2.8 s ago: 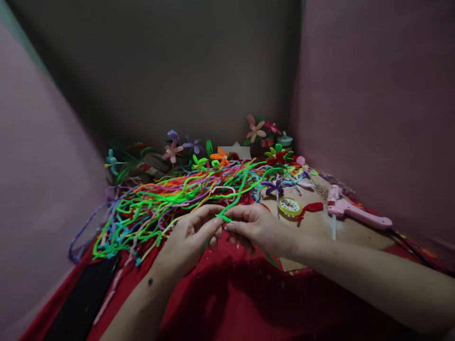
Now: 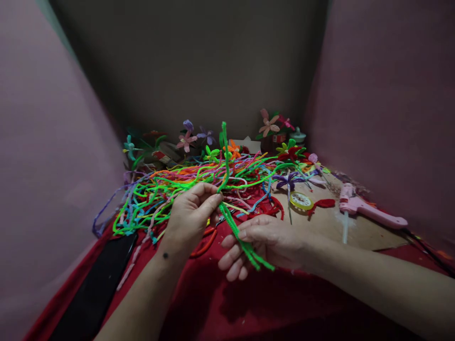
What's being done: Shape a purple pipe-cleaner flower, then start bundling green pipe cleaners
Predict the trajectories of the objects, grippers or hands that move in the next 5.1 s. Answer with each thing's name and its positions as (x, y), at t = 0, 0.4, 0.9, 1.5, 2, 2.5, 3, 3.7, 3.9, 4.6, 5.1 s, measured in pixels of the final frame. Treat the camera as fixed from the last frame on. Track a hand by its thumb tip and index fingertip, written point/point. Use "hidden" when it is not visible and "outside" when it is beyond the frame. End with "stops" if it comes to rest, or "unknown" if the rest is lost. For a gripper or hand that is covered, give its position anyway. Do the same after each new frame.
bunch of green pipe cleaners: (225, 209) (228, 213) (227, 212) (227, 201) (233, 207) (242, 198) (239, 202) (227, 220) (229, 219) (240, 222) (239, 207)
left hand: (225, 196)/(220, 197) (227, 204)/(227, 205) (225, 199)/(223, 200) (235, 202)/(226, 205) (233, 214)/(233, 217) (191, 184)/(192, 176) (247, 202)/(248, 214) (202, 182)/(203, 187) (194, 179)/(192, 183) (139, 179)/(141, 177) (246, 207)/(244, 208)
right hand: (239, 237)/(230, 246) (226, 217)/(225, 229) (232, 235)/(229, 239) (225, 210)/(229, 215) (234, 208)/(242, 218) (240, 197)/(255, 205) (242, 215)/(235, 222) (232, 228)/(235, 234) (231, 225)/(236, 230) (239, 223)/(245, 230) (241, 212)/(244, 220)

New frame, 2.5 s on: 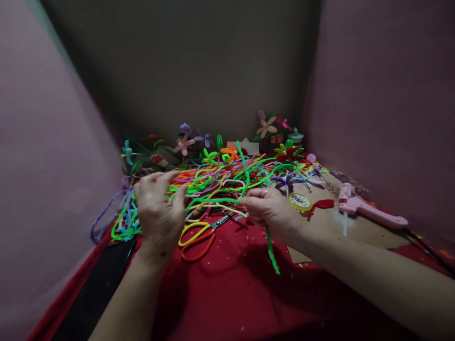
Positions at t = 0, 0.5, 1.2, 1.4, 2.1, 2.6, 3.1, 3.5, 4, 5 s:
bunch of green pipe cleaners: (239, 202) (236, 206) (225, 224) (226, 224) (237, 226) (236, 211) (216, 210) (214, 208) (214, 209) (210, 205)
left hand: (187, 189)/(189, 181) (244, 206)/(245, 218) (199, 186)/(200, 191) (191, 184)/(189, 188) (136, 185)/(137, 183) (243, 211)/(241, 212) (216, 196)/(212, 200) (214, 196)/(212, 201) (214, 196)/(210, 209) (208, 193)/(205, 201)
right hand: (237, 201)/(253, 208) (239, 218)/(232, 227) (229, 232)/(233, 238) (228, 229)/(234, 234) (236, 227)/(242, 234) (238, 216)/(241, 224) (231, 242)/(230, 250) (237, 245)/(236, 253) (244, 248)/(236, 252) (234, 232)/(233, 235)

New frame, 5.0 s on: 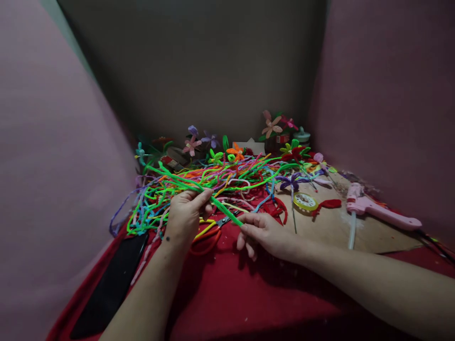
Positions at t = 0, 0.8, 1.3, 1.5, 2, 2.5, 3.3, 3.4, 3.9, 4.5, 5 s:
bunch of green pipe cleaners: (215, 202) (211, 201) (235, 221) (242, 222) (243, 217) (245, 213) (242, 218) (242, 219) (242, 224) (243, 222) (243, 219)
left hand: (213, 190)/(211, 198) (209, 191)/(206, 202) (238, 206)/(230, 218) (246, 211)/(238, 220) (243, 206)/(237, 216) (242, 211)/(242, 212) (239, 220)/(242, 219) (240, 222)/(242, 221) (239, 220)/(239, 226) (241, 221)/(235, 238) (240, 222)/(243, 224)
right hand: (238, 228)/(238, 231) (238, 229)/(240, 238) (240, 219)/(233, 228) (240, 224)/(242, 226) (241, 220)/(243, 225) (245, 217)/(246, 221) (244, 223)/(249, 226) (244, 224)/(248, 227) (244, 223)/(248, 229) (255, 226)/(249, 232) (246, 223)/(252, 228)

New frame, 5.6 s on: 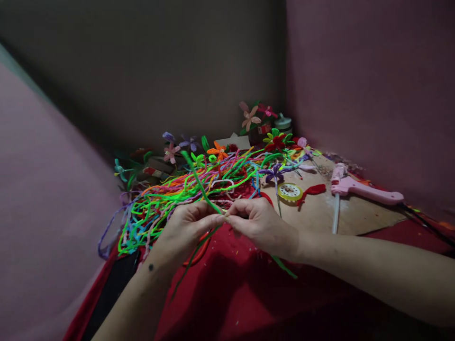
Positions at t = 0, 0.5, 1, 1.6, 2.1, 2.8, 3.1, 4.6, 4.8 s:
bunch of green pipe cleaners: (224, 217) (222, 216) (225, 215) (212, 219) (207, 219) (221, 230) (230, 242) (236, 240) (243, 239)
left hand: (229, 217)/(224, 222) (221, 209)/(218, 219) (228, 215)/(221, 225) (210, 214)/(202, 223) (203, 212)/(197, 222) (220, 223)/(213, 234) (220, 226)/(213, 237) (223, 213)/(221, 216) (223, 211)/(221, 215)
right hand: (228, 218)/(230, 228) (227, 221)/(227, 224) (226, 221)/(226, 219) (219, 234)/(224, 239) (217, 243)/(219, 247) (221, 217)/(213, 214) (220, 218)/(224, 222) (222, 224)/(224, 229) (223, 226)/(224, 231)

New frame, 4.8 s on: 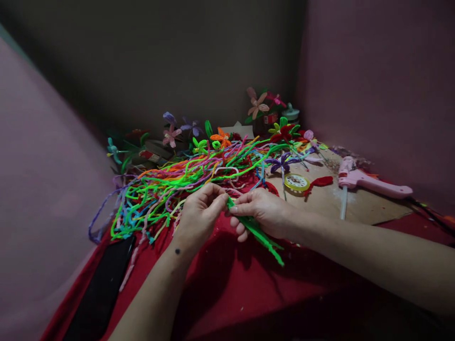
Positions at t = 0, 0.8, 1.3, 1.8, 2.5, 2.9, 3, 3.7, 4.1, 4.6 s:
bunch of green pipe cleaners: (250, 225) (240, 213) (241, 211) (239, 216) (233, 206) (231, 203) (232, 201) (224, 198) (231, 202) (233, 206)
left hand: (230, 196)/(227, 200) (215, 181)/(218, 190) (214, 189)/(212, 202) (228, 192)/(227, 203) (235, 197)/(231, 206) (234, 197)/(228, 204) (238, 200)/(235, 206) (227, 191)/(220, 202) (231, 206)/(238, 199) (234, 212)/(237, 221)
right hand: (228, 212)/(231, 217) (232, 211)/(231, 217) (233, 210)/(232, 214) (230, 219)/(230, 223) (232, 215)/(232, 219) (233, 215)/(232, 220) (233, 214)/(233, 219) (235, 210)/(233, 216) (238, 211)/(241, 218) (238, 215)/(246, 223)

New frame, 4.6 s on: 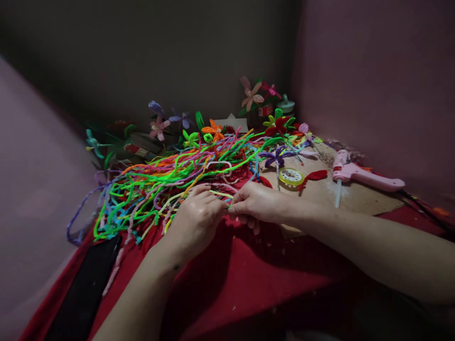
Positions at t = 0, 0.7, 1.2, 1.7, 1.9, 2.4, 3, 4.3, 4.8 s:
bunch of green pipe cleaners: (225, 202) (221, 194) (227, 194) (228, 198) (229, 202) (222, 198) (199, 184) (216, 199) (218, 198)
left hand: (225, 208)/(229, 218) (216, 199)/(220, 202) (223, 201)/(228, 202) (222, 203)/(225, 213) (224, 205)/(230, 211) (222, 200)/(227, 196) (226, 195)/(226, 199) (213, 186)/(209, 195) (198, 182)/(199, 189)
right hand: (230, 212)/(238, 220) (230, 200)/(232, 209) (230, 198)/(236, 200) (235, 200)/(235, 208) (236, 198)/(235, 203) (226, 203)/(234, 212) (223, 201)/(224, 209) (222, 209)/(229, 216) (224, 209)/(230, 216)

